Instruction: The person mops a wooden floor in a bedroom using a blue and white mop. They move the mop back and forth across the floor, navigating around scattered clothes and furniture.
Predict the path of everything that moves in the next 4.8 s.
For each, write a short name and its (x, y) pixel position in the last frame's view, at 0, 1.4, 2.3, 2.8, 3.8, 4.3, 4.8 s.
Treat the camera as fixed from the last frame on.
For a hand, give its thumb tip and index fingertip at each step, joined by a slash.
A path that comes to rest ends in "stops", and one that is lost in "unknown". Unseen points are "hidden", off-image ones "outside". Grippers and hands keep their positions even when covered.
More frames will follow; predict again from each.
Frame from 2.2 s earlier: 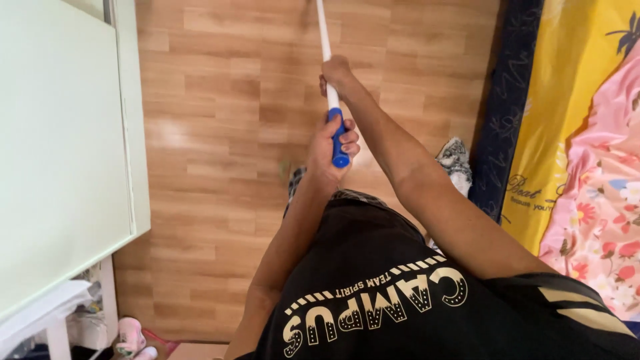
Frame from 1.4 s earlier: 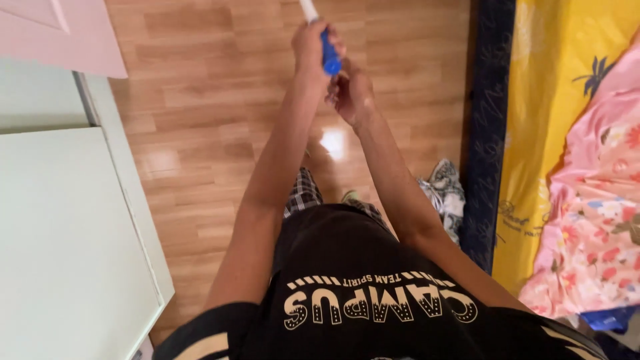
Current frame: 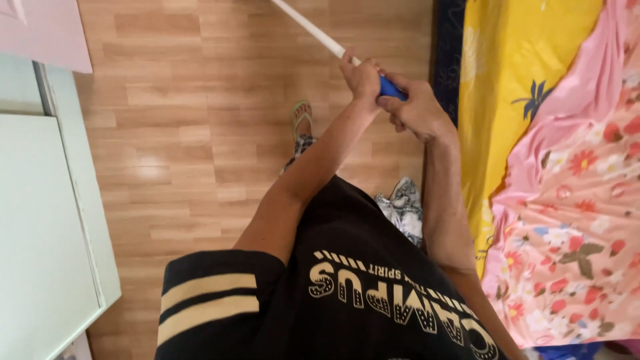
blue and white mop: (322, 38) outside outside outside outside outside outside
left hand: (374, 65)/(354, 48) outside outside outside (282, 11)/(260, 17) outside outside
right hand: (381, 101)/(375, 76) outside outside outside outside outside outside

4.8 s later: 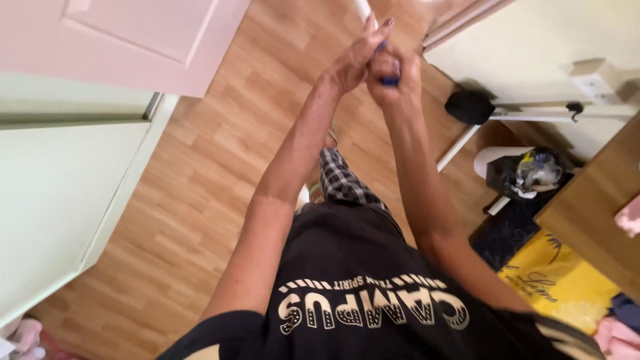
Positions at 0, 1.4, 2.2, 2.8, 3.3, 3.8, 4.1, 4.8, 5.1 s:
blue and white mop: (364, 12) (252, 173) (233, 102) (138, 232) (168, 171) (223, 66) (219, 87) (117, 257) (110, 239)
left hand: (390, 22)/(375, 21) (241, 241)/(245, 227) (222, 167)/(220, 164) (96, 312)/(102, 311) (130, 238)/(137, 238) (204, 123)/(204, 118) (194, 143)/(197, 137) (51, 353)/(63, 352) (46, 330)/(52, 330)
right hand: (386, 48)/(390, 51) (240, 187)/(260, 182) (235, 124)/(239, 110) (143, 239)/(172, 219) (175, 177)/(192, 162) (230, 78)/(233, 66) (223, 101)/(228, 84) (113, 279)/(142, 256) (121, 249)/(145, 226)

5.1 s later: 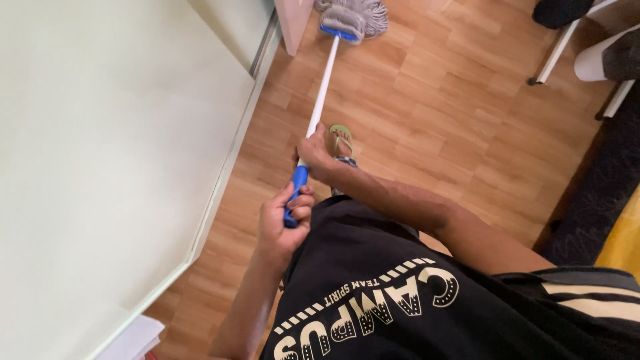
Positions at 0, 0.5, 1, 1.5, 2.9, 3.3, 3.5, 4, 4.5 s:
blue and white mop: (320, 104) (340, 4) (307, 111) (320, 98) outside outside outside (430, 61) (470, 12)
left hand: (295, 183)/(299, 183) (326, 51)/(332, 51) (262, 182)/(267, 181) (293, 162)/(296, 165) outside outside (403, 28)/(398, 28) (416, 96)/(402, 80) (438, 56)/(441, 44)
right hand: (302, 147)/(317, 125) (328, 33)/(335, 22) (286, 130)/(285, 134) (310, 114)/(311, 126) outside outside (413, 8)/(408, 8) (429, 110)/(427, 118) (460, 58)/(454, 59)

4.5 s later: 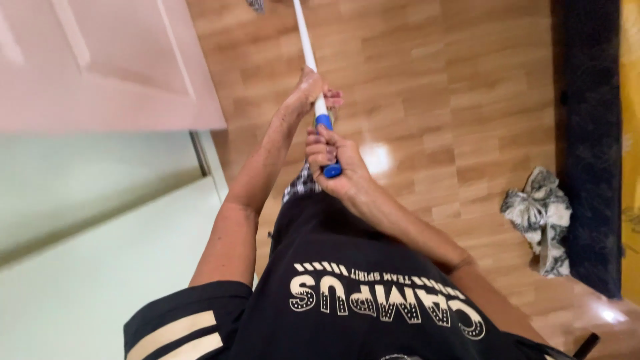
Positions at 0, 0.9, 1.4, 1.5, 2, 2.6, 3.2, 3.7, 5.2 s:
blue and white mop: (309, 56) outside outside outside outside outside outside outside outside
left hand: (319, 88)/(316, 71) outside (384, 12)/(381, 10) outside outside outside outside outside outside
right hand: (319, 127)/(315, 130) (372, 5)/(357, 7) (419, 17)/(418, 23) outside outside outside outside outside outside

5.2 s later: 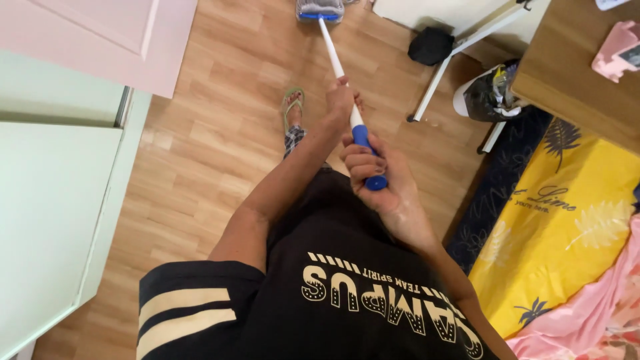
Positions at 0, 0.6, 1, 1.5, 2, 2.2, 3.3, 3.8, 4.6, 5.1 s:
blue and white mop: (338, 70) outside outside outside (337, 44) (336, 20) outside outside outside outside
left hand: (355, 90)/(348, 76) outside outside (359, 11)/outside (353, 61)/(350, 56) (353, 44)/(351, 40) outside (363, 6)/(360, 13) (337, 10)/(329, 20) outside
right hand: (366, 134)/(355, 138) outside outside (374, 31)/(375, 44) (374, 87)/(373, 97) (384, 49)/(384, 64) outside (376, 11)/(380, 27) (333, 23)/(335, 17) outside

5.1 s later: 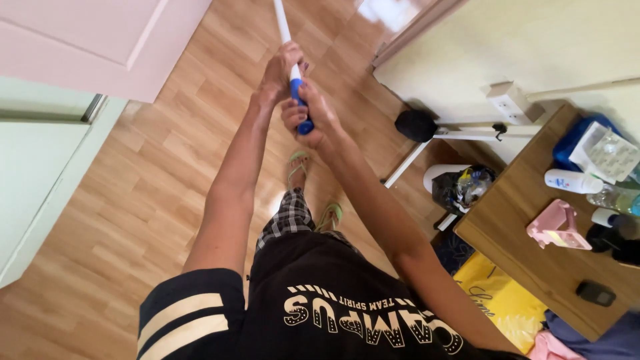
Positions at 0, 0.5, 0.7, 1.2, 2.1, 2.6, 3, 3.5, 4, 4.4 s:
blue and white mop: (285, 35) (295, 137) (291, 166) (266, 65) (286, 175) (273, 210) (259, 143) (255, 127) (248, 211) (208, 277)
left hand: (306, 62)/(298, 70) (312, 153)/(304, 162) (307, 179)/(298, 189) (292, 89)/(285, 94) (300, 189)/(294, 198) (288, 217)/(285, 227) (239, 185)/(254, 180) (248, 197)/(253, 194) (217, 327)/(222, 331) outside
right hand: (294, 86)/(294, 91) (298, 190)/(301, 203) (289, 216)/(294, 229) (274, 118)/(278, 130) (282, 226)/(290, 230) (264, 253)/(276, 257) (261, 159)/(268, 163) (257, 139)/(257, 117) (246, 206)/(253, 204) (208, 254)/(213, 253)

